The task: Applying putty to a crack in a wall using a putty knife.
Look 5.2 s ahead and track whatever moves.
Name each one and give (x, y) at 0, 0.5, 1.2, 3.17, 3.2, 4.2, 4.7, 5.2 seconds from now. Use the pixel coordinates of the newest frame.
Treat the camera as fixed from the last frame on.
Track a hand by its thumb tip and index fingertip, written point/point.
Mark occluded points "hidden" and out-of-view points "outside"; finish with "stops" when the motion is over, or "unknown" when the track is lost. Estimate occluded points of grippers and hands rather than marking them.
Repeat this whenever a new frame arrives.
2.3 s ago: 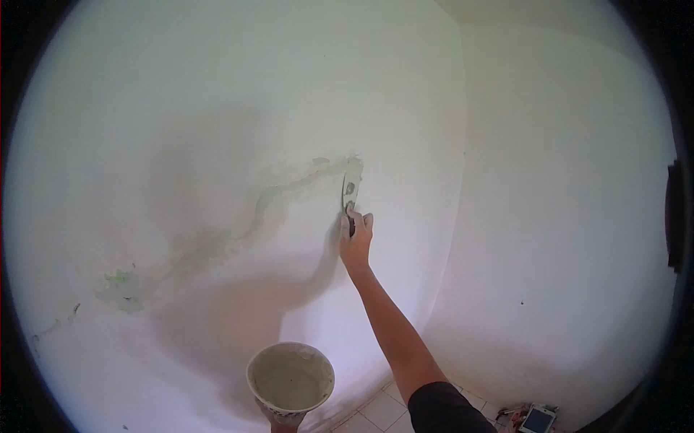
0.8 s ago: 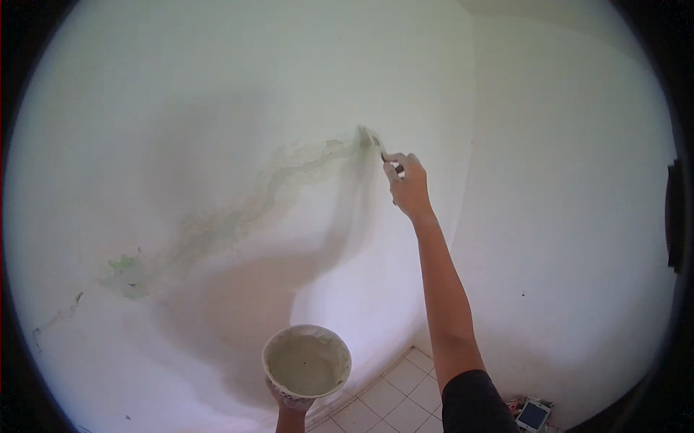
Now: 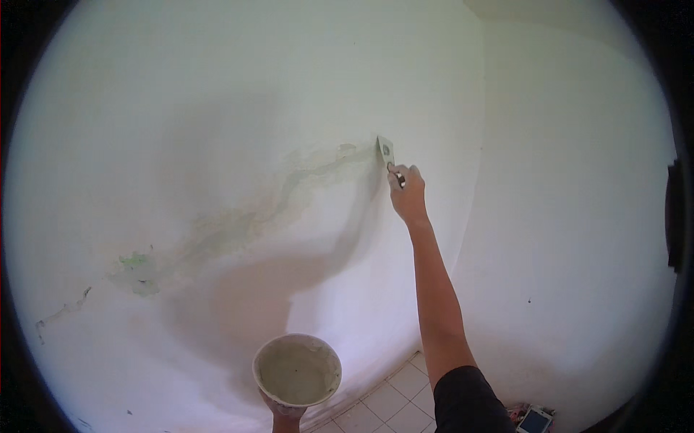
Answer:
putty knife with dark handle: (391, 168) (395, 163) (383, 179) (374, 199) (375, 202) (384, 156) (385, 181) (384, 191)
paper tub of putty: (296, 373) (302, 368) (289, 369) (283, 370) (282, 370) (286, 370) (279, 370) (281, 367)
left hand: (257, 377)/(279, 355) (258, 372)/(282, 352) (250, 373)/(272, 351) (246, 376)/(268, 354) stops
right hand: (390, 177)/(390, 169) (391, 177)/(391, 169) (382, 186)/(382, 179) (366, 209)/(371, 204) (368, 210)/(373, 205) (379, 170)/(382, 159) (378, 192)/(381, 183) (382, 200)/(383, 191)

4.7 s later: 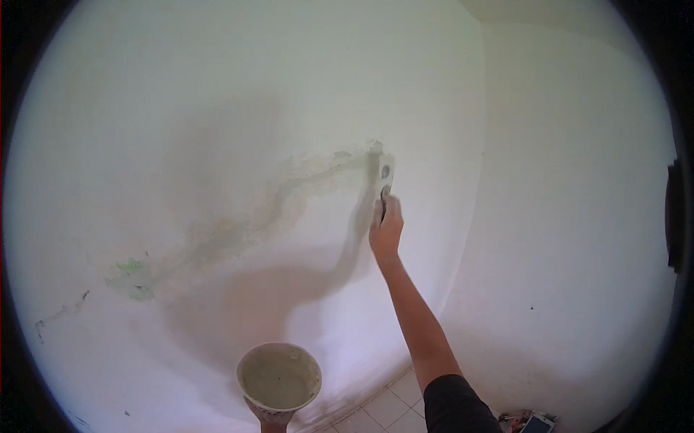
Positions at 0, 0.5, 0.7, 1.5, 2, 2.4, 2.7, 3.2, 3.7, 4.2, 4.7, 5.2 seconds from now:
putty knife with dark handle: (385, 191) (383, 201) (384, 204) (391, 190) (383, 194) (391, 167) (369, 213) (364, 194) (365, 175) (356, 210) (345, 241) (345, 205)
paper tub of putty: (279, 380) (281, 376) (288, 377) (290, 378) (289, 374) (298, 376) (289, 378) (287, 380) (287, 376) (280, 381) (275, 382) (272, 391)
left hand: (244, 386)/(263, 366) (246, 387)/(264, 361) (250, 382)/(271, 361) (251, 384)/(273, 363) (250, 384)/(275, 362) (257, 384)/(279, 363) (251, 385)/(276, 365) (246, 389)/(268, 367) (244, 384)/(267, 363) (243, 392)/(263, 369) (243, 390)/(260, 370) (238, 396)/(254, 374)
right hand: (378, 201)/(381, 192) (382, 209)/(383, 200) (381, 214)/(383, 208) (389, 199)/(389, 194) (381, 201)/(384, 199) (387, 177)/(388, 177) (368, 220)/(371, 216) (361, 202)/(364, 196) (363, 188)/(364, 183) (351, 219)/(354, 213) (344, 247)/(347, 241) (340, 217)/(343, 210)

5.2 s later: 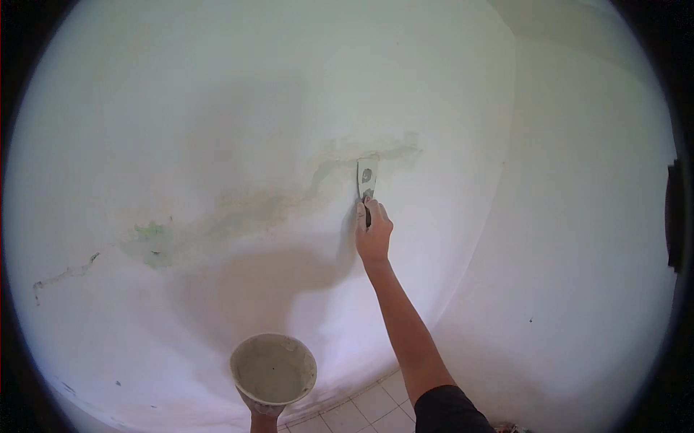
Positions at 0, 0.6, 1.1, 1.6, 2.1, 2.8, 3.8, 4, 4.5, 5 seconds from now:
putty knife with dark handle: (368, 195) (369, 201) (349, 347) (304, 393) (296, 394) (388, 233) (375, 190) (367, 209) (368, 202) (370, 190)
paper tub of putty: (273, 371) (275, 372) (295, 371) (299, 385) (285, 382) (287, 385) (286, 377) (288, 376) (292, 375) (295, 375)
left hand: (238, 373)/(257, 353) (238, 378)/(254, 355) (244, 371)/(269, 354) (245, 380)/(265, 367) (236, 385)/(257, 368) (243, 385)/(265, 368) (244, 377)/(266, 358) (247, 377)/(268, 359) unknown
right hand: (362, 206)/(365, 200) (365, 212)/(367, 208) (354, 342)/(354, 347) (303, 384)/(306, 390) (303, 383)/(302, 388) (379, 245)/(381, 247) (373, 200)/(376, 197) (364, 217)/(367, 215) (364, 210)/(367, 208) (368, 200)/(369, 198)

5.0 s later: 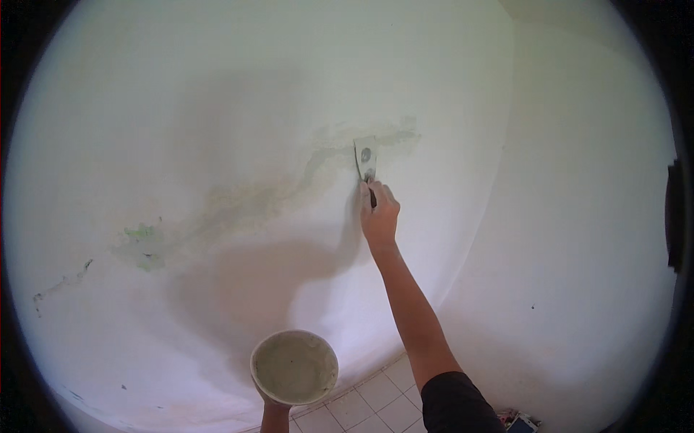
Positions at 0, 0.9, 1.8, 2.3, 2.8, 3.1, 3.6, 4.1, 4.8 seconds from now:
putty knife with dark handle: (369, 176) (372, 190) (365, 210) (348, 206) (340, 181) (349, 190) (323, 220) (343, 179) (391, 176)
paper tub of putty: (294, 368) hidden hidden (290, 366) (282, 371) (280, 374) (277, 379) (274, 384) (272, 384)
right hand: (366, 188)/(367, 185) (369, 205)/(366, 178) (361, 220)/(364, 196) (346, 215)/(348, 189) (329, 184)/(351, 163) (335, 198)/(347, 174) (319, 230)/(329, 203) (338, 201)/(337, 167) (383, 192)/(387, 164)

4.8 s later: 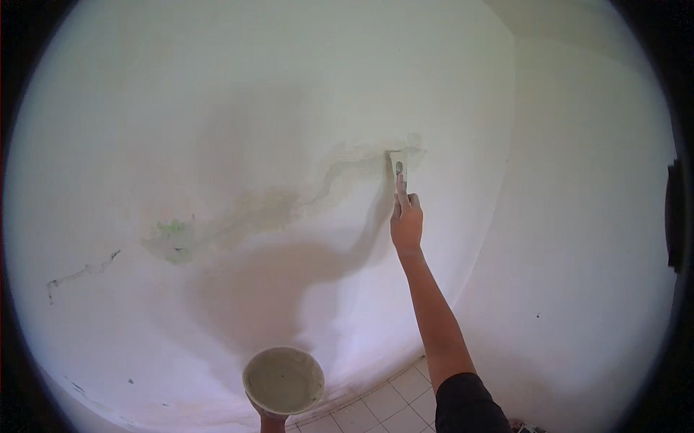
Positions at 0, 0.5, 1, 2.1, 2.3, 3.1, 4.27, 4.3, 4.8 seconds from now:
putty knife with dark handle: (401, 187) (390, 225) (354, 225) (266, 372) (259, 379) (241, 316) (208, 280) (209, 278) (210, 274)
paper tub of putty: (283, 381) (288, 376) (294, 379) (256, 398) (255, 400) (232, 386) (224, 389) stops
left hand: (247, 381)/(264, 363) (255, 379)/(273, 359) (258, 386)/(275, 364) (218, 413)/(230, 391) (220, 416)/(232, 396) (203, 401)/(213, 382) (199, 405)/(213, 384) stops
right hand: (394, 202)/(398, 177) (386, 240)/(389, 214) (350, 241)/(351, 216) (274, 378)/(272, 367) (268, 383)/(269, 374) (252, 305)/(219, 287) (219, 252)/(190, 238) (219, 252)/(190, 238) (224, 246)/(194, 230)

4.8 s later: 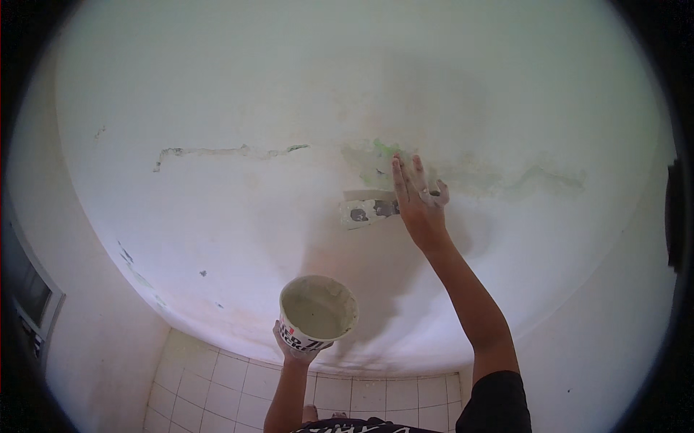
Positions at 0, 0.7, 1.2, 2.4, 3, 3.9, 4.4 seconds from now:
putty knife with dark handle: (389, 207) (397, 249) (366, 322) (356, 331) (327, 228) (311, 187) (324, 193)
paper tub of putty: (317, 314) (320, 312) (330, 319) (311, 321) (298, 267) stops
left hand: (280, 321)/(305, 306) (280, 316)/(305, 301) (287, 317)/(309, 301) (276, 345)/(280, 311) (252, 283)/(282, 263) (264, 278)/(284, 261) (261, 276)/(285, 258)
right hand: (413, 188)/(398, 160) (394, 258)/(411, 252) (374, 321)/(379, 333) (372, 325)/(358, 344) (334, 254)/(330, 226) (314, 210)/(308, 185) (326, 214)/(320, 189)

